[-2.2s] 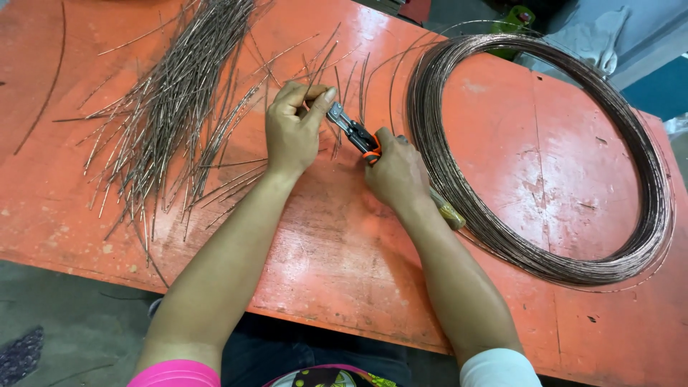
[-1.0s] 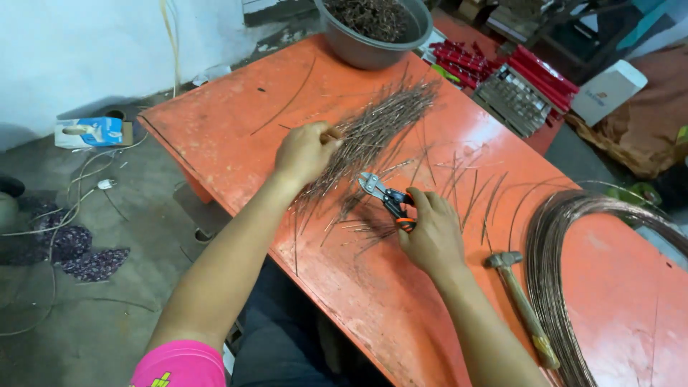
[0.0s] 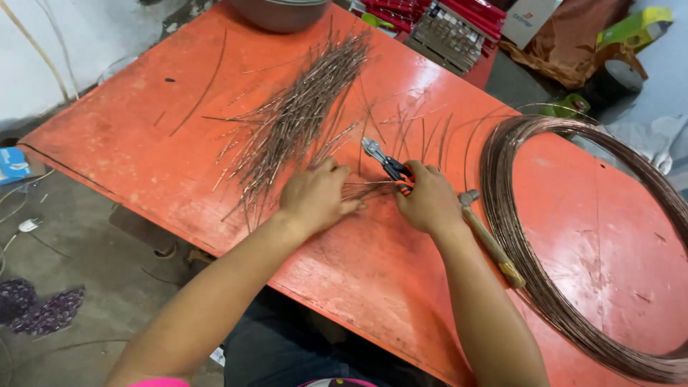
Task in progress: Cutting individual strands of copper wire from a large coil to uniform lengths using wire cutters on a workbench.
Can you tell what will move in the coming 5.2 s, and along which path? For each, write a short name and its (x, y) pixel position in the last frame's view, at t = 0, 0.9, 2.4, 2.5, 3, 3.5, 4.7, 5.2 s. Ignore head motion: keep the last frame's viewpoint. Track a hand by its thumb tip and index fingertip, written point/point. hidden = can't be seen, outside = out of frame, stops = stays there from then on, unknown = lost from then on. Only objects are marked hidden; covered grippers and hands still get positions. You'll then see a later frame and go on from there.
orange and black wire cutters: (391, 168) (399, 195) (432, 211) (435, 214) (445, 227) (448, 238) (446, 242) (446, 244)
small bunch of cut copper wires: (360, 191) (364, 137) (316, 155) stops
thin bunch of short copper wires: hidden (440, 140) (412, 144) (414, 144) (414, 148) (413, 149) (403, 145) (388, 141)
left hand: (358, 204)/(349, 176) (351, 151)/(341, 141) (417, 180)/(414, 177) (415, 181)/(411, 180) (416, 180)/(409, 184) (417, 180)/(413, 181) (386, 164)/(384, 162) (361, 153)/(362, 149)
right hand: (399, 187)/(405, 169) (399, 216)/(414, 200) (437, 232)/(443, 209) (441, 237)/(444, 212) (450, 254)/(450, 225) (456, 261)/(454, 233) (447, 266)/(456, 233) (444, 267)/(456, 236)

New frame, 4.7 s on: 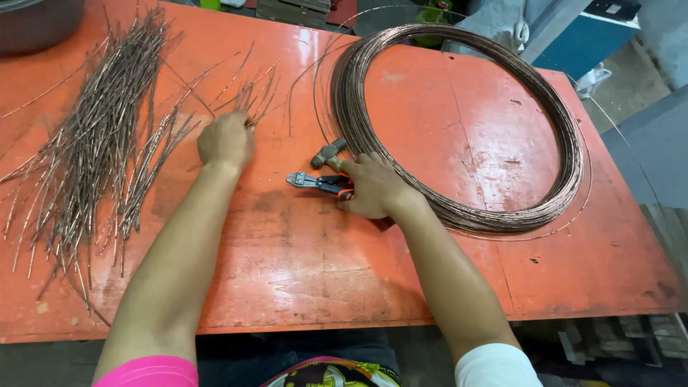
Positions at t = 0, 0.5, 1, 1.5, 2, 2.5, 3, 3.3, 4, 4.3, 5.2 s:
orange and black wire cutters: (329, 185) (328, 187) (329, 186) (331, 187) (331, 192) (291, 240) (267, 243) stops
long copper wire strand: hidden hidden (326, 133) (324, 137) (322, 140) (316, 194) (319, 192) (308, 179) (302, 191) (284, 168) (278, 172)
thin bunch of short copper wires: (249, 105) (232, 106) (228, 101) stops
straight cut piece of copper wire: hidden hidden hidden hidden (281, 110) hidden hidden hidden (223, 125) hidden hidden
left hand: (251, 131)/(250, 129) (217, 130)/(220, 125) (287, 120)/(284, 116) (340, 105)/(327, 108) (305, 111)/(299, 109) (285, 153)/(278, 144) (286, 152)/(273, 155) (287, 153)/(280, 144) (250, 119)/(242, 109) (269, 131)/(259, 117) (240, 116)/(236, 100)
right hand: (339, 207)/(340, 172) (336, 209)/(340, 175) (338, 211)/(341, 176) (337, 211)/(340, 172) (332, 221)/(332, 179) (288, 268)/(307, 235) (254, 270)/(281, 234) (288, 179)/(296, 161) (323, 210)/(314, 206) (294, 182)/(283, 168) (291, 187)/(281, 176)

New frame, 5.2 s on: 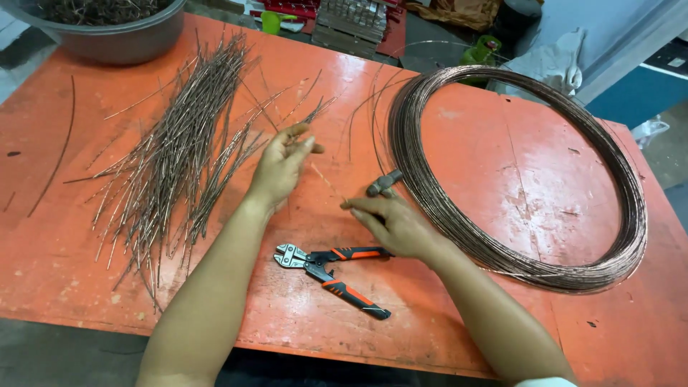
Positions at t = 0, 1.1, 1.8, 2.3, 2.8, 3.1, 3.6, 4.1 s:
long copper wire strand: (340, 197) (344, 205) (339, 220) (325, 212) (329, 185) (324, 210) (326, 185) (324, 189)
left hand: (312, 140)/(308, 125) (344, 161)/(334, 152) (302, 136)/(295, 127) (279, 124)/(267, 110) (300, 134)/(292, 120) (265, 120)/(267, 106) (307, 136)/(305, 119) (310, 145)/(306, 135)
right hand: (353, 213)/(343, 201) (360, 197)/(344, 200) (370, 251)/(358, 239) (345, 238)/(338, 233) (345, 198)/(326, 192) (363, 244)/(345, 233) (340, 197)/(325, 193) (337, 203)/(322, 200)

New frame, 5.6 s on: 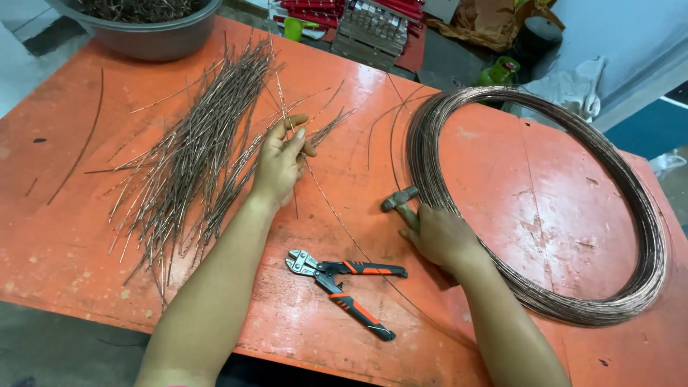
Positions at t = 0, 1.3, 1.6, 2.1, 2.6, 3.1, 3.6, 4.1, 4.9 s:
wooden-handled hammer: (420, 232) (425, 221) (405, 225) stops
long copper wire strand: (340, 221) (353, 236) (350, 235) (352, 226) (342, 230) (329, 227) (319, 230) (315, 231) (310, 238)
straight cut piece of copper wire: (290, 151) hidden hidden hidden hidden hidden hidden (267, 138) (270, 134)
left hand: (302, 131)/(306, 117) (340, 155)/(343, 132) (338, 163)/(343, 148) (345, 182)/(349, 177) (299, 137)/(307, 135) (292, 128)/(300, 120) (285, 131)/(299, 130) (256, 119)/(274, 117) (262, 118)/(281, 118)
right hand: (407, 232)/(424, 226) (414, 202)/(408, 210) (398, 219)/(402, 213) (355, 255)/(360, 248) (378, 283)/(379, 275) (348, 265)/(352, 263) (334, 266)/(342, 264) (342, 273)/(347, 268) (370, 282)/(361, 256)

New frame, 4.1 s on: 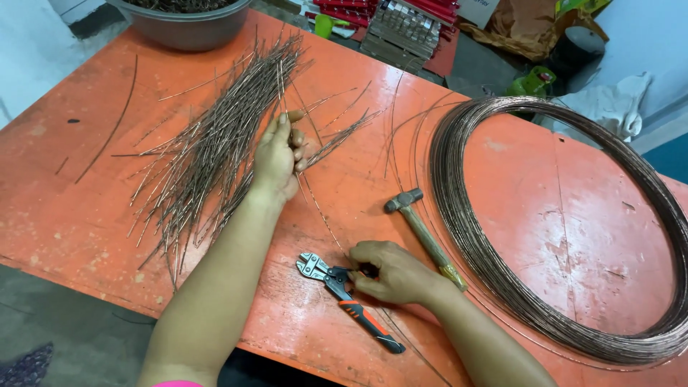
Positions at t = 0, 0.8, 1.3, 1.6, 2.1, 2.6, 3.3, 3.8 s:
orange and black wire cutters: (340, 284) (342, 283) (360, 242) (398, 183) (368, 194) (363, 209) (352, 213) (349, 212)
long copper wire strand: (330, 232) (325, 239) (323, 249) (321, 249) (321, 260) stops
straight cut piece of copper wire: (290, 134) (293, 131) (296, 126) (303, 134) stops
left hand: (281, 115)/(299, 114) (287, 114)/(306, 115) (291, 109)/(309, 110) (301, 115)/(318, 118) (300, 114)/(319, 116) (301, 113)/(320, 115) (298, 112)/(318, 113) (303, 116)/(323, 117)
right hand: (354, 278)/(360, 274) (382, 290)/(375, 262) (393, 262)/(389, 253) (394, 213)/(391, 209) (374, 223)/(376, 195) (375, 235)/(371, 208) (373, 233)/(358, 211) (371, 230)/(360, 210)

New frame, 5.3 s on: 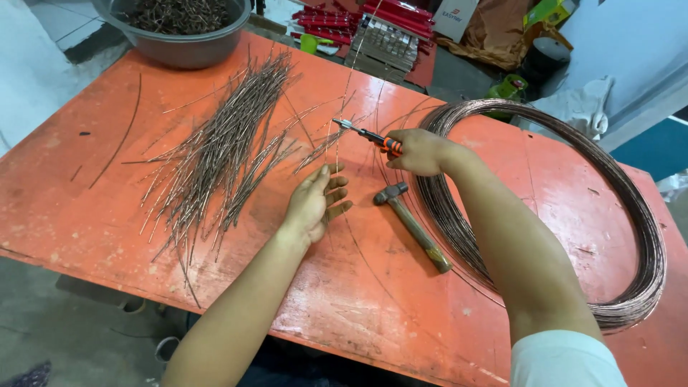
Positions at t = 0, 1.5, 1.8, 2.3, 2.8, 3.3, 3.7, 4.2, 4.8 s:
orange and black wire cutters: (372, 137) (349, 166) (352, 186) (345, 213) (344, 214) (349, 193) (351, 141) (349, 151) (348, 152)
long copper wire strand: (354, 239) (312, 279) (308, 270) (322, 264) (329, 266) (336, 248) (344, 248) (331, 272) (330, 276)
straight cut piece of copper wire: (327, 181) (292, 209) (271, 171) (283, 146) (293, 146) (278, 156) (317, 189) (312, 195) (310, 199)
left hand: (326, 168)/(340, 167) (292, 194)/(304, 191) (270, 160)/(284, 156) (282, 134)/(295, 131) (292, 133)/(306, 131) (274, 138)/(287, 133) (318, 176)/(330, 174) (310, 183)/(324, 181) (308, 184)/(322, 182)
right hand: (389, 167)/(389, 150) (362, 190)/(365, 179) (370, 207)/(364, 193) (368, 228)/(358, 216) (367, 228)/(357, 217) (368, 215)/(361, 193) (362, 167)/(364, 152) (359, 175)/(356, 164) (360, 173)/(360, 165)

